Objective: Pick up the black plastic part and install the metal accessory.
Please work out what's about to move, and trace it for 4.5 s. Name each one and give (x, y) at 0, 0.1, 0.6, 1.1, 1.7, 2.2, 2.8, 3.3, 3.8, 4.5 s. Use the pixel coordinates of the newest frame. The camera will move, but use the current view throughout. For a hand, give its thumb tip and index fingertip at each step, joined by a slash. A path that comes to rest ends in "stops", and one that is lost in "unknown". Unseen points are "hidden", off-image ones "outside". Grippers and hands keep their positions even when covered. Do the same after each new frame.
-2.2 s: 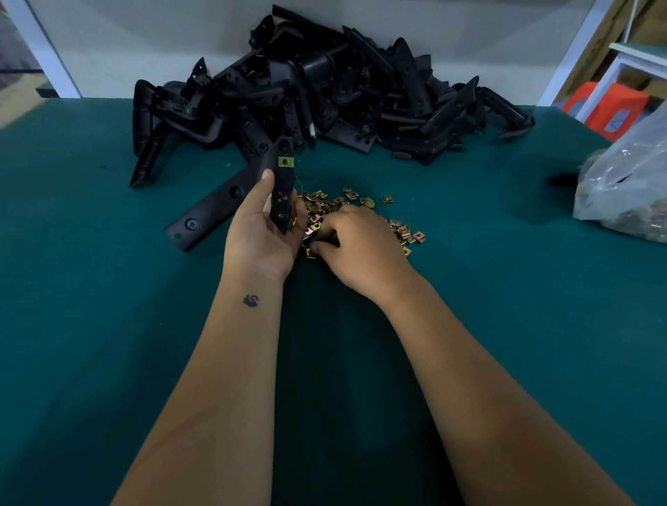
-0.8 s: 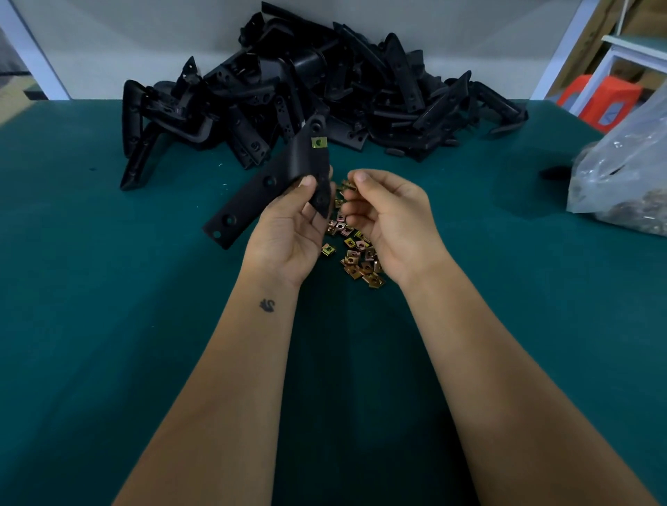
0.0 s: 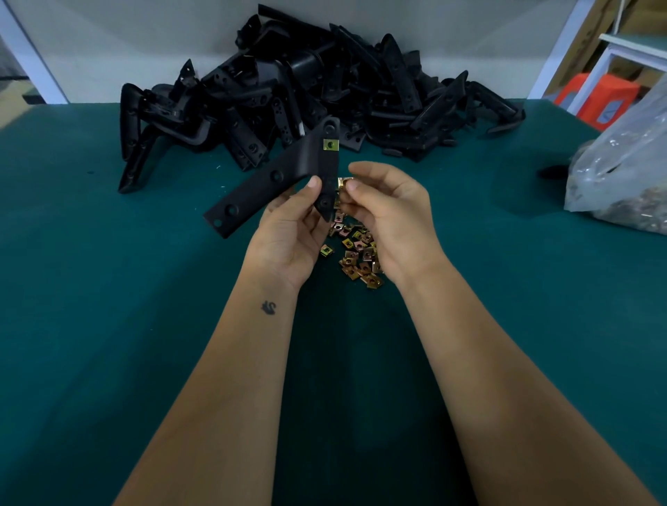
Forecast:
black angled plastic bracket: (292, 167) (292, 166) (294, 166) (301, 163) (314, 158) (341, 135) (364, 144) (361, 146) (368, 149) (388, 178)
small brass metal clip: (344, 184) (341, 184) (339, 186) (346, 186) (360, 175) (385, 163) (407, 180) (405, 177) (412, 179) (435, 200)
left hand: (321, 182)/(317, 176) (321, 182)/(318, 177) (322, 180)/(316, 177) (332, 183)/(321, 179) (300, 167)/(298, 176) (308, 174)/(309, 169) (328, 179)/(331, 172) (324, 180)/(330, 178) (330, 184)/(333, 180) (333, 175)/(328, 190)
right hand: (347, 189)/(346, 174) (344, 190)/(345, 176) (343, 192)/(344, 181) (346, 188)/(356, 174) (361, 178)/(364, 162) (364, 170)/(362, 188) (383, 157)/(382, 207) (379, 158)/(380, 181) (394, 157)/(397, 158) (414, 184)/(416, 194)

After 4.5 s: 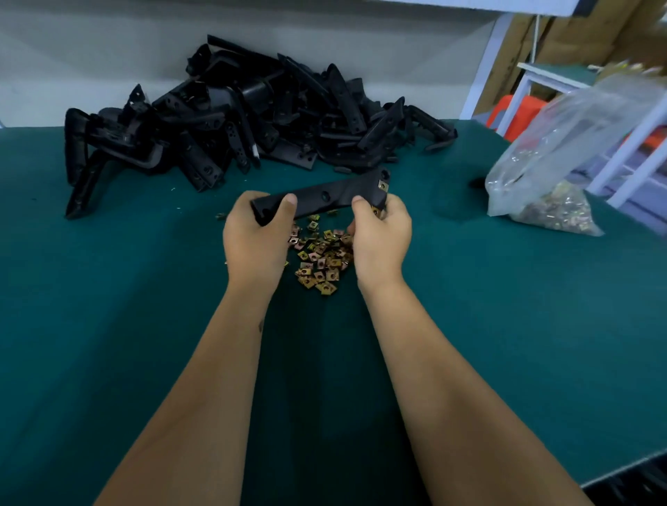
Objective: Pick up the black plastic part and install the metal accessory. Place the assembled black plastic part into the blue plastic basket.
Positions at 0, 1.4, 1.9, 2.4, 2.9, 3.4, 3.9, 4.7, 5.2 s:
black angled plastic bracket: (336, 194) outside hidden hidden hidden hidden hidden hidden hidden
black angled plastic bracket: (344, 161) (344, 161) (344, 161) (344, 161) (344, 161) (355, 163) (331, 162) (208, 180) (160, 197)
left hand: (285, 193)/(282, 207) outside outside (404, 224)/(423, 241) (259, 212)/(274, 214) (256, 212)/(270, 211) (246, 202)/(254, 198) (246, 206)/(245, 198) (206, 210)/(201, 201)
right hand: (360, 198)/(361, 207) outside outside (410, 222)/(406, 212) (357, 178)/(364, 153) (384, 165)/(384, 163) (378, 203)/(385, 184) (368, 202)/(361, 197) (314, 222)/(310, 205)

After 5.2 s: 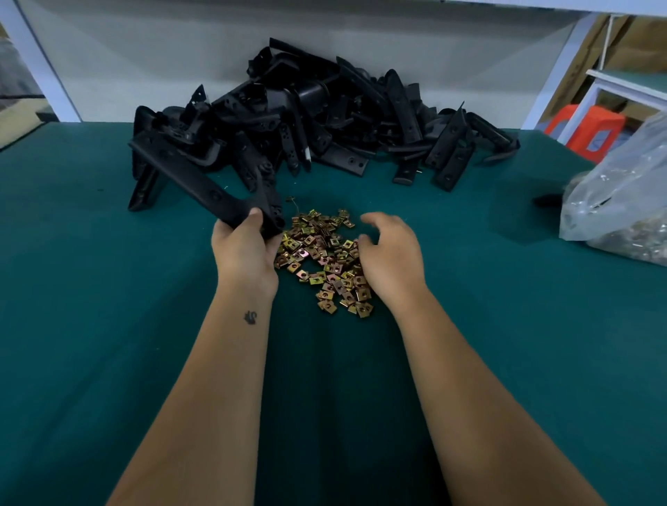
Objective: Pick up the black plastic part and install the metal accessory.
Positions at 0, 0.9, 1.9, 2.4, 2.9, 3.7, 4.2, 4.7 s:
black angled plastic bracket: (214, 196) (256, 188) (275, 188) (282, 188) (284, 188) (285, 189) (293, 187) (295, 186)
small brass metal clip: hidden hidden (341, 200) (349, 196) (351, 193) (349, 193) (353, 189) (355, 194)
left hand: (257, 212)/(253, 203) (292, 210)/(291, 200) (308, 211)/(311, 199) (324, 207)/(321, 199) (327, 210)/(323, 199) (331, 216)/(323, 199) (340, 213)/(335, 196) (345, 216)/(338, 198)
right hand: (363, 231)/(360, 213) (363, 230)/(337, 225) (340, 210)/(345, 194) (351, 203)/(353, 193) (350, 203)/(356, 194) (346, 199)/(357, 197) (347, 197)/(356, 192) (342, 191)/(342, 206)

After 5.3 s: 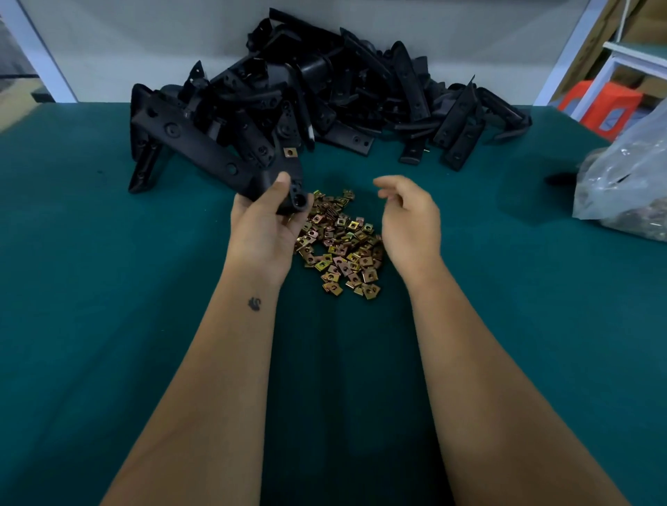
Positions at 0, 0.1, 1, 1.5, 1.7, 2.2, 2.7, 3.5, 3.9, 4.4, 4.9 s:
black angled plastic bracket: (232, 169) (233, 169) (248, 174) (256, 170) (266, 168) (273, 167) (271, 168) (264, 169) (267, 168) (269, 165) (264, 163)
small brass metal clip: (291, 152) (291, 153) (304, 160) (315, 161) (324, 160) (332, 161) (330, 158) (321, 152) stops
small brass metal clip: hidden hidden (360, 220) (359, 183) (357, 179) (359, 173) (352, 180) (336, 188) (337, 191) (335, 188) (327, 185)
left hand: (287, 180)/(279, 175) (290, 181)/(281, 176) (300, 184)/(293, 182) (308, 184)/(301, 180) (315, 184)/(309, 180) (323, 185)/(317, 178) (323, 184)/(320, 175) (315, 179)/(313, 172) (317, 178)/(317, 172) (317, 177)/(315, 174) (316, 177)/(311, 169)
right hand: (397, 200)/(374, 180) (379, 201)/(359, 183) (361, 216)/(351, 213) (364, 188)/(363, 176) (352, 188)/(357, 173) (367, 179)/(360, 168) (357, 179)/(355, 174) (336, 195)/(340, 186) (337, 193)/(348, 191) (336, 189)/(345, 189) (327, 189)/(339, 190)

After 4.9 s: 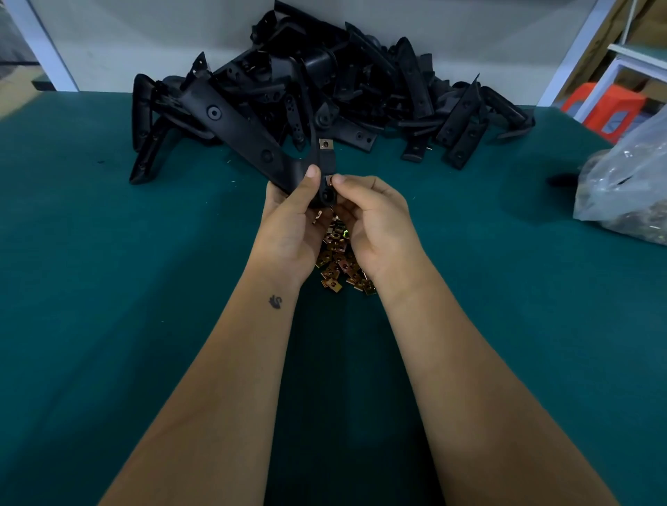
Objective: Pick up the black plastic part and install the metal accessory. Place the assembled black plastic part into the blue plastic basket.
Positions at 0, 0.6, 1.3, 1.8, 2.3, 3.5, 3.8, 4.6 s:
black angled plastic bracket: (267, 157) (265, 155) (271, 161) (265, 167) (294, 169) outside outside outside
small brass metal clip: (326, 144) (323, 145) (324, 142) (316, 138) (327, 124) outside outside outside
small brass metal clip: (329, 180) (324, 181) (327, 176) (329, 173) (353, 156) outside outside outside
left hand: (319, 172)/(314, 164) (315, 172)/(309, 161) (313, 176)/(321, 173) (317, 178)/(320, 175) (260, 171)/(256, 164) outside outside outside
right hand: (330, 185)/(341, 186) (322, 184)/(322, 186) (347, 170)/(324, 181) (318, 179)/(329, 182) (342, 167)/(352, 154) outside outside outside

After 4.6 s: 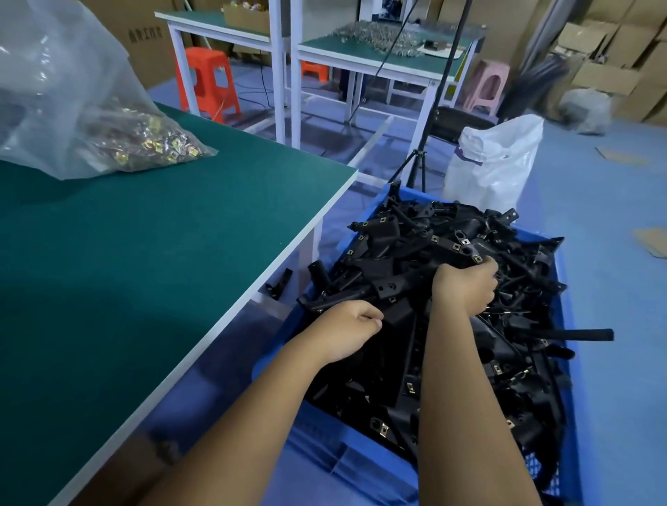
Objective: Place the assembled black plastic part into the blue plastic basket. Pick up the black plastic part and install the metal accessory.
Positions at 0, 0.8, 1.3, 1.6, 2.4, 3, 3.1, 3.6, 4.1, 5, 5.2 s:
left hand: (380, 318)/(388, 313) outside outside outside outside outside outside outside outside outside outside
right hand: (449, 273)/(487, 262) (14, 179)/outside outside outside outside outside outside outside outside outside outside

